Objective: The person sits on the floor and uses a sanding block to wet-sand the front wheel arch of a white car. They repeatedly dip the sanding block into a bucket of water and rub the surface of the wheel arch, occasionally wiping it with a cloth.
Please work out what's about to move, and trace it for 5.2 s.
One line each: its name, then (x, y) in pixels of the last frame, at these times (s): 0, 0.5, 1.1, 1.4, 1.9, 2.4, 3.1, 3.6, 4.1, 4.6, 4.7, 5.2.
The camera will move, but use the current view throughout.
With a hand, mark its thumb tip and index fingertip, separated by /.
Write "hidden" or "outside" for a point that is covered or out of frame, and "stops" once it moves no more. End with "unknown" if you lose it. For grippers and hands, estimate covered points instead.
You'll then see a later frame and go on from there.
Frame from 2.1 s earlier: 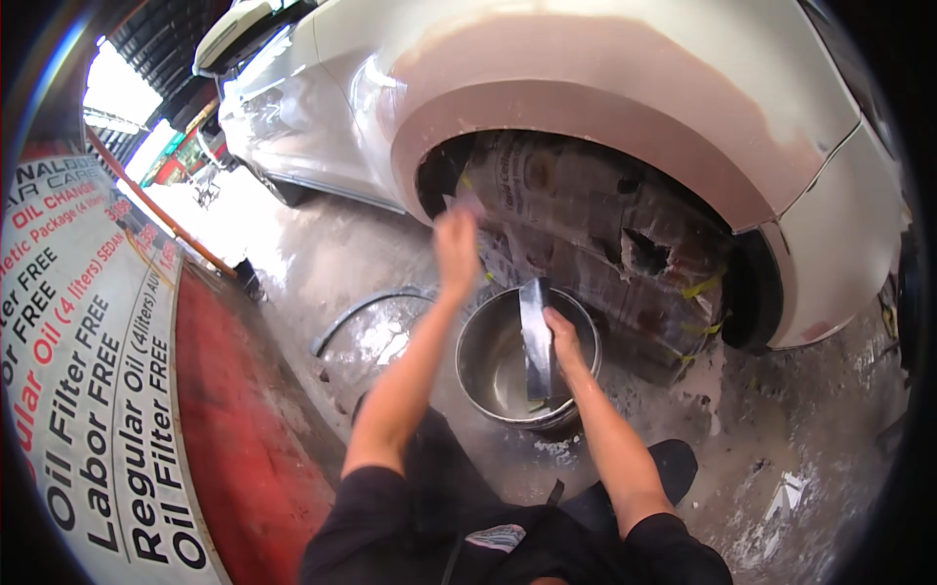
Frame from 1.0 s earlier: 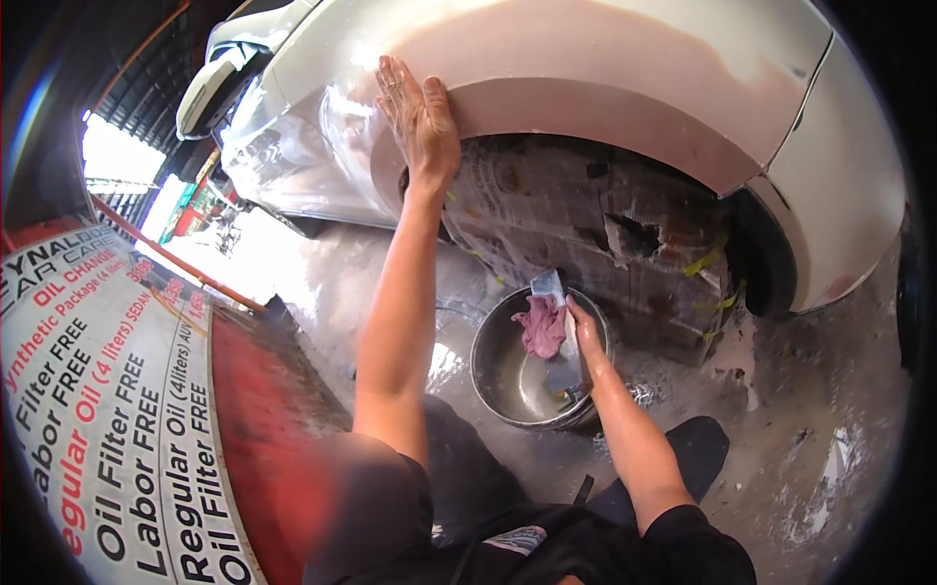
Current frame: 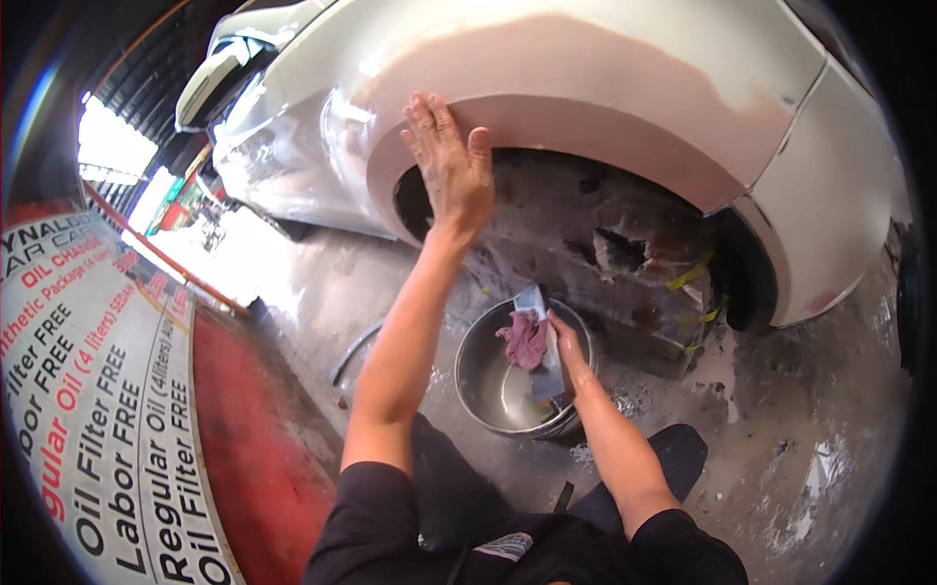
long sanding block wrapped in sandpaper: (540, 344) (538, 347) (534, 351) (537, 350) (539, 349) (533, 349) (536, 349) (543, 363) (544, 365) (557, 371) (558, 368) (558, 362)
pink cloth: (523, 339) (518, 341) (515, 344) (518, 343) (520, 342) (516, 342) (516, 343) (524, 339) (523, 354) (530, 379) (532, 384) (544, 356)
left hand: (478, 131)/(429, 99) (584, 100)/(538, 32) (619, 95)/(582, 23) (609, 129)/(580, 56) (577, 108)/(540, 43) (568, 98)/(518, 39) (659, 145)/(643, 67) (635, 256)/(661, 205) (523, 360)/(521, 347) (550, 402)/(553, 397) (552, 385)/(554, 384) (544, 318)/(553, 331)
right hand: (547, 313)/(520, 322) (545, 314)/(520, 323) (539, 317)/(521, 330) (544, 314)/(524, 325) (544, 317)/(522, 325) (540, 315)/(519, 325) (541, 311)/(514, 330) (548, 316)/(522, 325) (533, 339)/(543, 326) (550, 344)/(565, 331) (550, 342)/(564, 331) (548, 332)/(546, 327)

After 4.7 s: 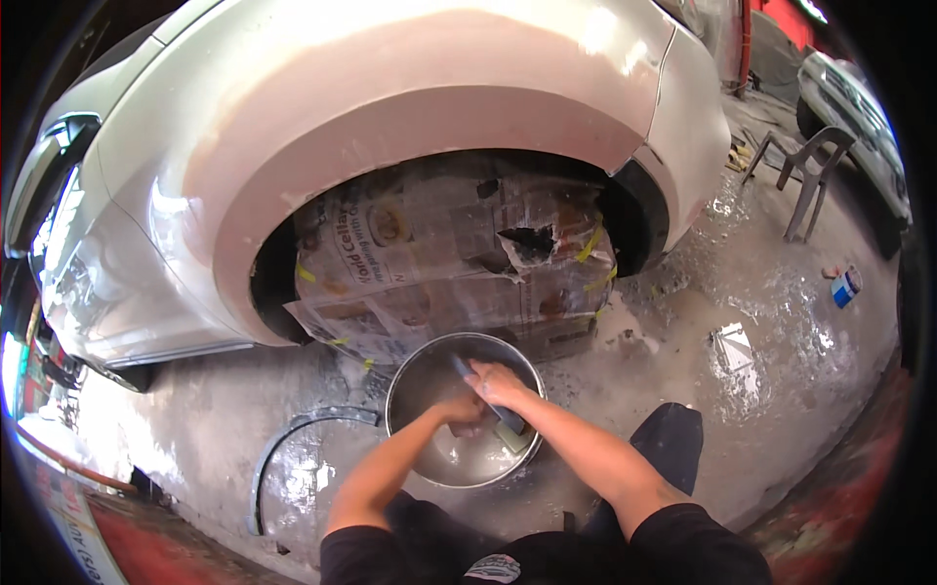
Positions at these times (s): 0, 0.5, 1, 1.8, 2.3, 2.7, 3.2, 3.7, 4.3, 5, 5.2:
long sanding block wrapped in sandpaper: (488, 395) (488, 387) (489, 390) (434, 30) (373, 37) (362, 50) (413, 82) (347, 21) (402, 90) (411, 80) (366, 28)
pink cloth: (466, 424) (469, 390) (454, 381) (427, 364) (408, 364) (414, 370) (419, 366) (426, 363) (422, 370) (417, 370) (429, 366)
left hand: (487, 414)/(486, 413) (451, 354)/(465, 363) (452, 378)/(444, 371) (436, 370)/(436, 359) (413, 358)/(413, 349) (424, 365)/(422, 356) (426, 366)/(424, 356) (437, 360)/(434, 350) (427, 367)/(425, 356) (426, 369)/(424, 359) (433, 362)/(430, 352)
right hand: (468, 374)/(472, 358) (465, 364)/(456, 361) (465, 370)/(459, 345) (431, 44)/(387, 24) (369, 45)/(325, 31) (382, 67)/(330, 59) (400, 85)/(342, 86) (339, 36)/(299, 34) (374, 91)/(335, 93) (401, 79)/(345, 74) (344, 55)/(295, 48)

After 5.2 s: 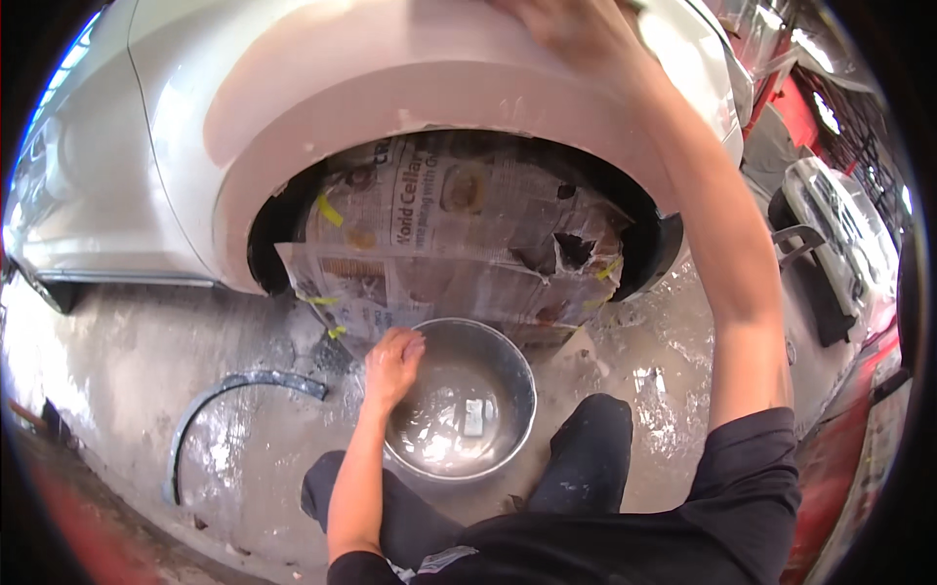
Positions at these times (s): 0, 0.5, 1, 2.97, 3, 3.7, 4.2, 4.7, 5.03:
long sanding block wrapped in sandpaper: (564, 6) (459, 18) (487, 57) (335, 24) (371, 2) (321, 37) (298, 31) (368, 60) (342, 37)
right hand: (522, 12)/outside (467, 38)/(419, 9) (453, 69)/(396, 53) (369, 55)/(308, 45) (346, 42)/(286, 37) (319, 50)/(256, 54) (299, 48)/(247, 57) (364, 60)/(293, 77) (351, 47)/(282, 66)

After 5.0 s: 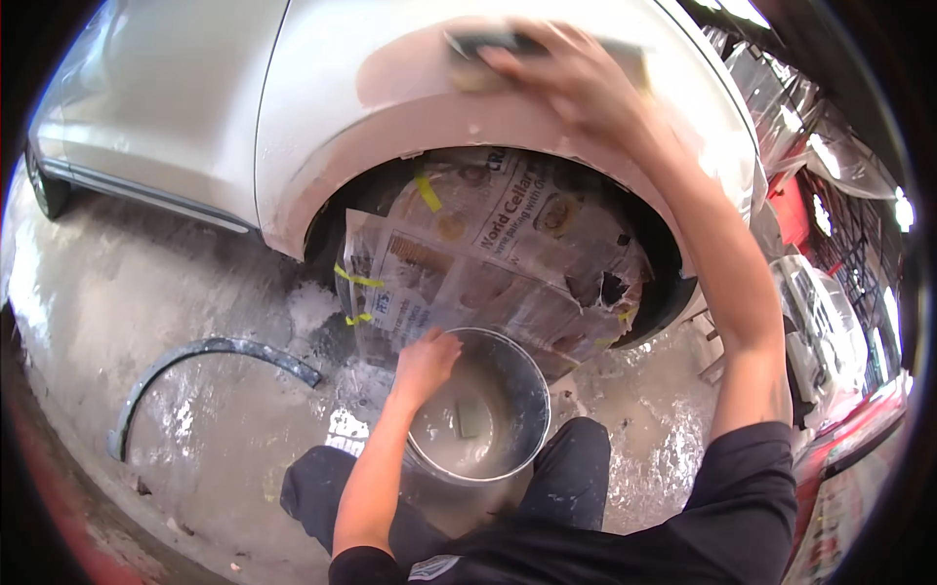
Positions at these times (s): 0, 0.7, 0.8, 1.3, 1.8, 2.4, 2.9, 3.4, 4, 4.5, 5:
long sanding block wrapped in sandpaper: (549, 61) (608, 37) (594, 76) (655, 129) (653, 136) (650, 146) (629, 82) (654, 83) (658, 151) (612, 43) hidden
right hand: (546, 71)/(492, 53) (563, 54)/(533, 23) (586, 95)/(562, 64) (623, 102)/(603, 77) (620, 61)/(599, 27) (629, 134)/(610, 109) (615, 99)/(587, 71) (596, 68)/(581, 37) (636, 141)/(609, 118) (603, 49)/(581, 15) (625, 68)/(608, 39)

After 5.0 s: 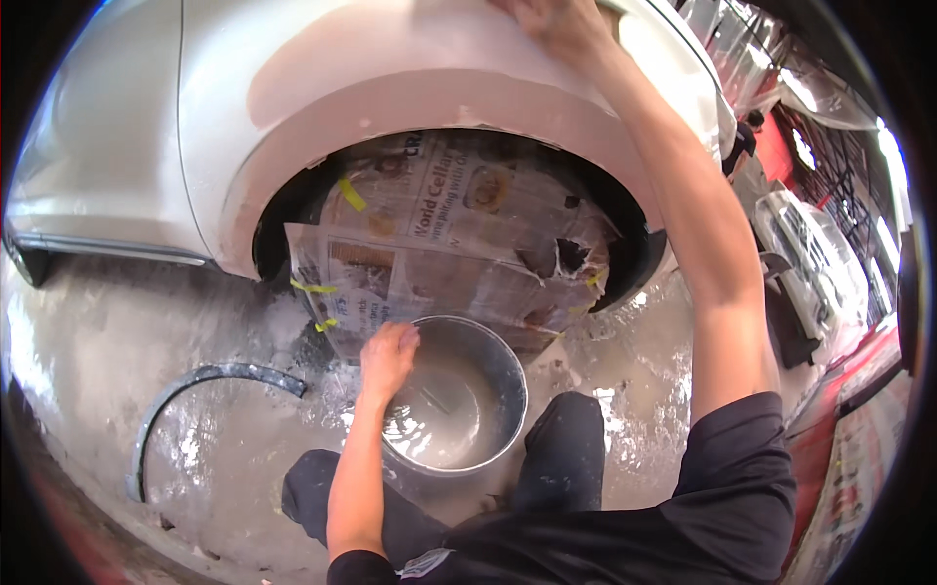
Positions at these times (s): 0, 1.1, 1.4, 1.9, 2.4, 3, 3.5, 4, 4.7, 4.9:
long sanding block wrapped in sandpaper: hidden (472, 262) (460, 357) (442, 372) (446, 372) (436, 370) (446, 377) (448, 376) (433, 383) (438, 386)
pink cloth: hidden (383, 340) (462, 365) (418, 373) (422, 373) (414, 374) (385, 391) (403, 423) outside (646, 100)
left hand: (413, 338)/(411, 331) (381, 318)/(381, 308) (460, 327)/(447, 297) outside (509, 112)/(471, 35) (519, 123)/(512, 54) (408, 376)/(406, 368) (409, 425)/(406, 425) (559, 15)/(551, 6) (654, 109)/(664, 91)
right hand: (513, 12)/outside (479, 272)/(469, 237) (474, 322)/(444, 325) (448, 337)/(427, 344) (450, 338)/(434, 345) (447, 335)/(430, 344) (445, 344)/(448, 322) (442, 349)/(447, 325) (425, 359)/(424, 334) (426, 366)/(425, 339)

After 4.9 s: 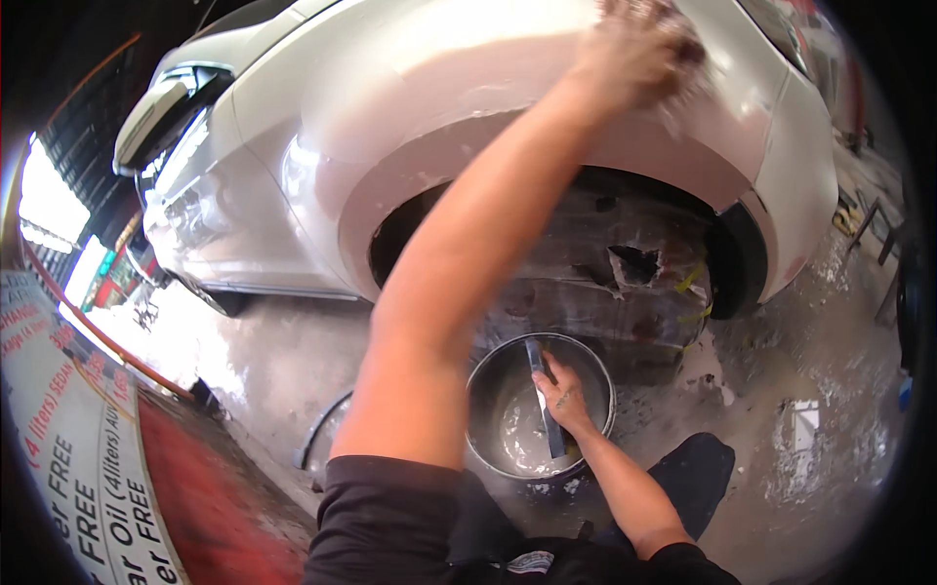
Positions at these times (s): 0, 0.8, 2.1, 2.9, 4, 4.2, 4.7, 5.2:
long sanding block wrapped in sandpaper: (546, 398) (544, 395) (601, 415) (513, 372) (521, 354) (516, 355) (528, 374) (543, 396)
pink cloth: (659, 44) (348, 133) hidden hidden hidden hidden hidden hidden
left hand: (671, 50)/(673, 20) (375, 125)/(366, 113) (520, 362)/(520, 351) (497, 360)/(513, 347) (499, 358)/(511, 339) (495, 357)/(515, 336) (524, 370)/(514, 348) (527, 372)/(521, 361)
right hand: (533, 378)/(542, 353) (534, 373)/(545, 352) (561, 411)/(561, 413) (538, 397)/(495, 379) (519, 374)/(524, 333) (515, 375)/(518, 335) (543, 388)/(542, 352) (539, 388)/(552, 360)

